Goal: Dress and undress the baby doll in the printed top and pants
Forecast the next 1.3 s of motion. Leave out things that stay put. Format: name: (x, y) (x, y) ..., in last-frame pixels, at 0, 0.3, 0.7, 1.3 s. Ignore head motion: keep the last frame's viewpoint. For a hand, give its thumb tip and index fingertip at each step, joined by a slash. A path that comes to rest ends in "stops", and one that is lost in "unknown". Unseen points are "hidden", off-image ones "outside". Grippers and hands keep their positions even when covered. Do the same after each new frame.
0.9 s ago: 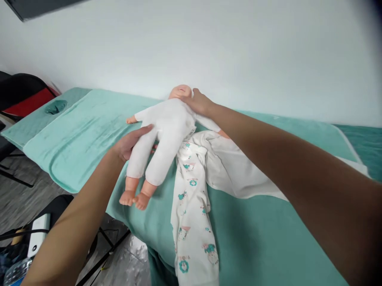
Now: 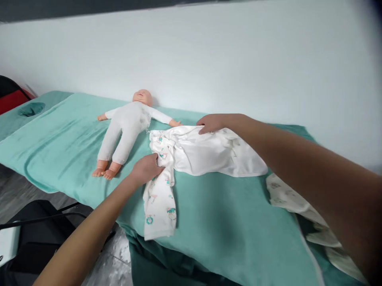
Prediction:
white garment with teal print: (182, 155) (223, 165) (241, 162) (153, 197)
left hand: (167, 168)/(163, 167) (204, 159)/(208, 152) (208, 149)/(223, 131) (151, 203)/(138, 185)

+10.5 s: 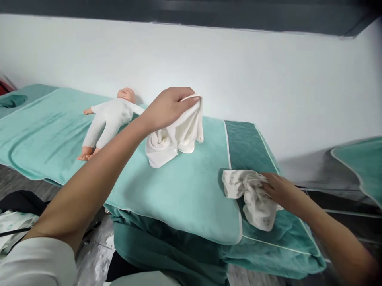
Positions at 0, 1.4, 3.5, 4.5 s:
cream printed baby top: (177, 133) (179, 148) (182, 145) (180, 144)
cream floral baby pants: (254, 197) (265, 188) stops
left hand: (193, 93)/(184, 107) (153, 124)/(152, 120) (168, 152)/(164, 158) (167, 153)/(163, 159)
right hand: (262, 178)/(261, 175) (209, 127)/(207, 129) (240, 134)/(241, 138) (191, 163)/(198, 170)

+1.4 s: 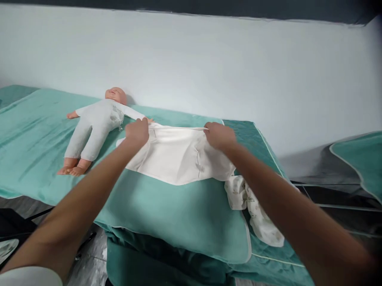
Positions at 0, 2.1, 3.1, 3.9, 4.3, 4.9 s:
left hand: (145, 129)/(144, 124) (164, 160)/(159, 166) (163, 161)/(158, 168) (167, 159)/(163, 166) (203, 140)/(195, 137) (195, 141)/(198, 134)
right hand: (207, 130)/(205, 132) (240, 135)/(241, 140) (189, 171)/(197, 178) (206, 131)/(208, 134) (210, 135)/(214, 139) (210, 138)/(210, 135)

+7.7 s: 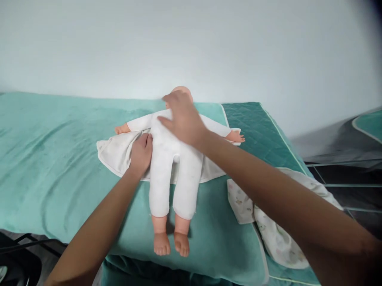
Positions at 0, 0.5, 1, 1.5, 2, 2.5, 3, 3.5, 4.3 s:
baby doll: (175, 145) (180, 148) (185, 152) (186, 147) (185, 147) (182, 144) (162, 146) (160, 148) (159, 148)
cream printed baby top: (124, 153) (136, 161) (141, 160) (134, 159) (142, 155) (142, 154) (188, 179) (146, 145) (136, 145)
left hand: (150, 135)/(153, 145) (145, 139)/(147, 137) (123, 131)/(122, 131) (130, 130)/(132, 131) (122, 133)/(122, 134) (124, 134)/(121, 138) (160, 128)/(163, 131) (112, 154)/(108, 139) (94, 145)/(93, 130)
right hand: (158, 118)/(159, 106) (139, 128)/(139, 121) (132, 136)/(140, 130) (136, 130)/(140, 126) (203, 123)/(206, 126) (200, 127)/(203, 123) (178, 139)/(184, 125) (179, 139)/(184, 128) (153, 166)/(144, 171)

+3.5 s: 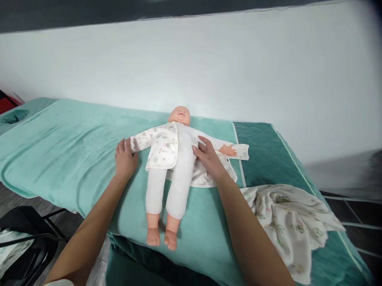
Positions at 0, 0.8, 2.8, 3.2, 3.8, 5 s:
cream printed baby top: (164, 147) (159, 145) (163, 151) (164, 155) (164, 143) (213, 165)
left hand: (135, 152)/(134, 139) (121, 143)/(121, 131) (134, 148)/(140, 148) (168, 136)/(178, 133) (214, 146)/(218, 144) (207, 142)/(209, 134)
right hand: (192, 146)/(197, 137) (169, 164)/(161, 167) unknown

